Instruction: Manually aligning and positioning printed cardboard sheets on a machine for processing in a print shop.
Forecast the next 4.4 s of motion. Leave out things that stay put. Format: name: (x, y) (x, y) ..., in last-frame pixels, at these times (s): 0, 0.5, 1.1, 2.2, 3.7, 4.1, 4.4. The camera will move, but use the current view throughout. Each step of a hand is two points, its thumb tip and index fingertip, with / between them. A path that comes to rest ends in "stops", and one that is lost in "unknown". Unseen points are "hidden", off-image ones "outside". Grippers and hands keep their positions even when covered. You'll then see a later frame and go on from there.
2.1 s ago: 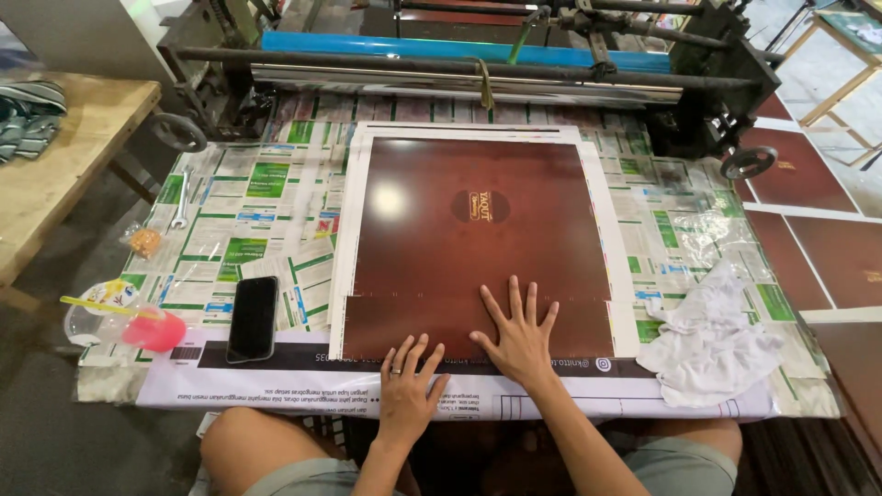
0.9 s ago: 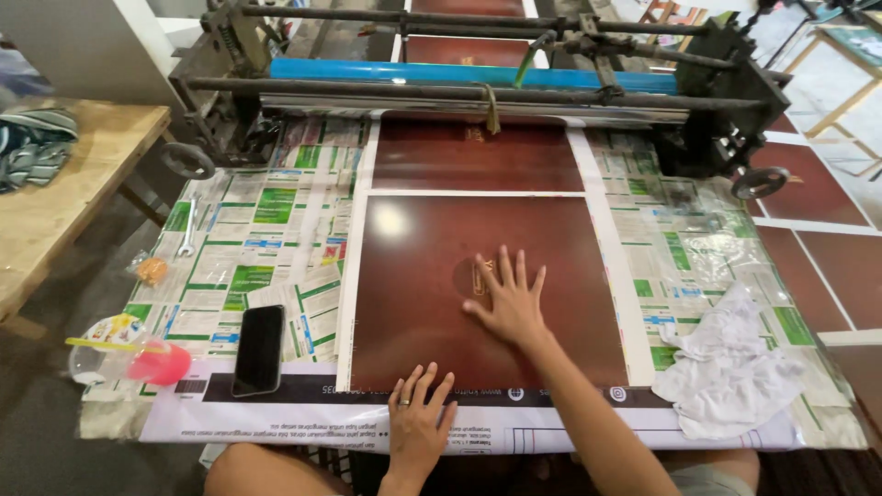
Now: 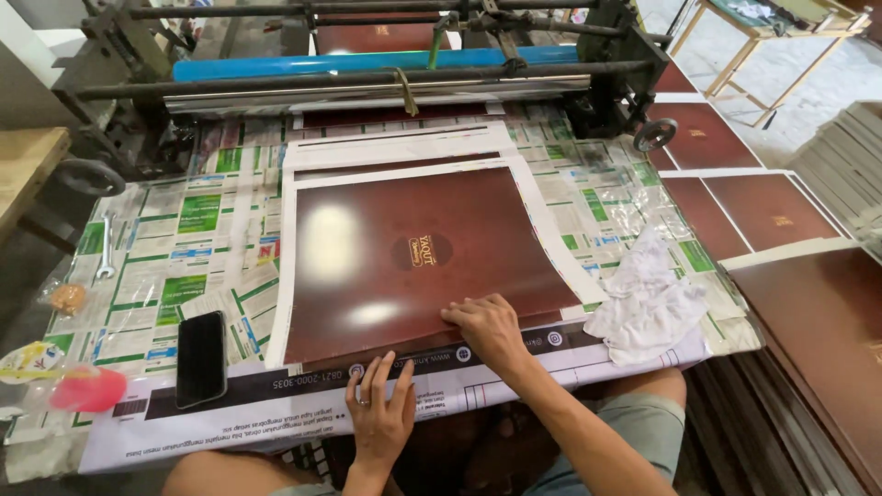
maroon printed cardboard sheet: (420, 251) (412, 236) (388, 212) (370, 36) stops
maroon printed cardboard sheet: hidden (407, 337) (407, 337) (407, 337) (416, 221) (407, 174) (404, 155)
left hand: (412, 383)/(408, 361) (424, 387)/(412, 352) (425, 383)/(412, 350) (427, 383)/(413, 350) (402, 359)/(390, 324) (404, 358)/(381, 303) (406, 359)/(383, 305)
right hand: (459, 322)/(447, 309) (460, 312)/(447, 294) (426, 333)/(432, 286) (406, 249)/(414, 210) (435, 334)/(444, 289) (424, 271)/(434, 231) (420, 247)/(431, 210)

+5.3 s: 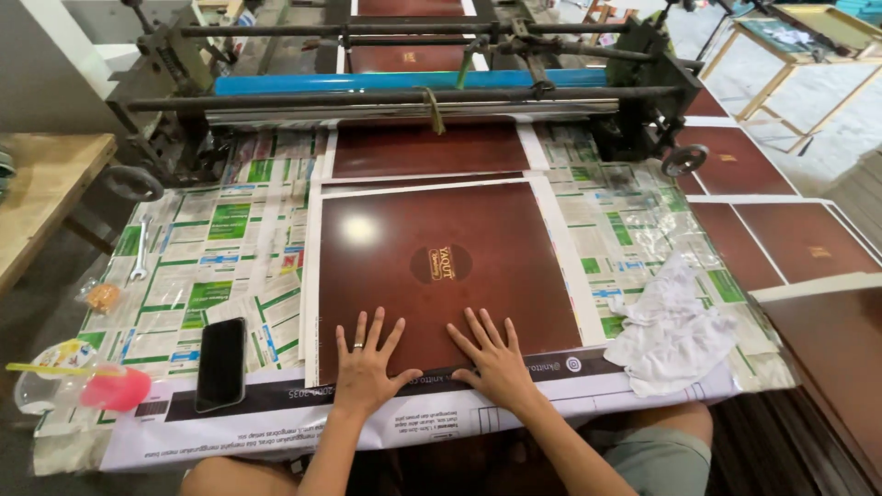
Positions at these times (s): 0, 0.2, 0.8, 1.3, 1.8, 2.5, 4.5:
maroon printed cardboard sheet: (441, 265) (452, 270) (447, 258) (424, 221) (417, 167) outside outside
maroon printed cardboard sheet: hidden hidden (433, 350) (433, 350) (433, 350) (433, 350) (411, 155)
left hand: (422, 373)/(400, 320) (423, 374)/(402, 326) (430, 393)/(417, 358) (419, 374)/(408, 343) (421, 373)/(409, 344) (423, 369)/(408, 340) outside
right hand: (452, 379)/(450, 327) (465, 367)/(451, 328) (445, 355)/(449, 316) (437, 329)/(445, 288) (430, 261)/(440, 225) (441, 376)/(443, 327) (421, 240)/(431, 208)

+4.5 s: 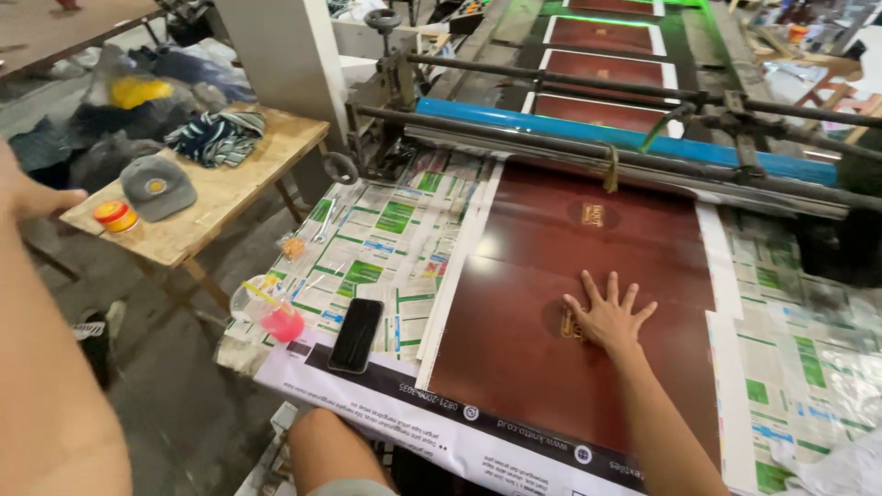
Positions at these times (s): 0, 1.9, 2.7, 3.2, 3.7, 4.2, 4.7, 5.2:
maroon printed cardboard sheet: (593, 220) (632, 119) stops
maroon printed cardboard sheet: (576, 344) (582, 343) (632, 331) (610, 301) (606, 228) (612, 122) stops
right hand: (564, 301)/(584, 271) (566, 451)/(569, 406) (636, 412)/(627, 380) (568, 407)/(595, 365) (582, 315)/(604, 280) (581, 348)/(602, 307) (586, 450)/(591, 395) (592, 461)/(589, 400)

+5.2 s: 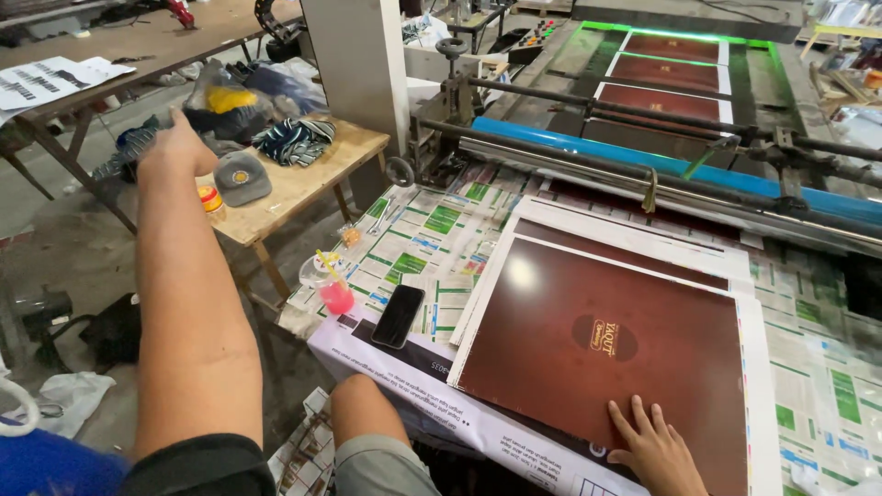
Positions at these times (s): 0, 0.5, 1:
left hand: (208, 161)/(162, 109) (428, 341)/(448, 322) (534, 400)/(540, 387)
right hand: (608, 460)/(610, 402) (612, 461)/(613, 404) (630, 441)/(625, 402)

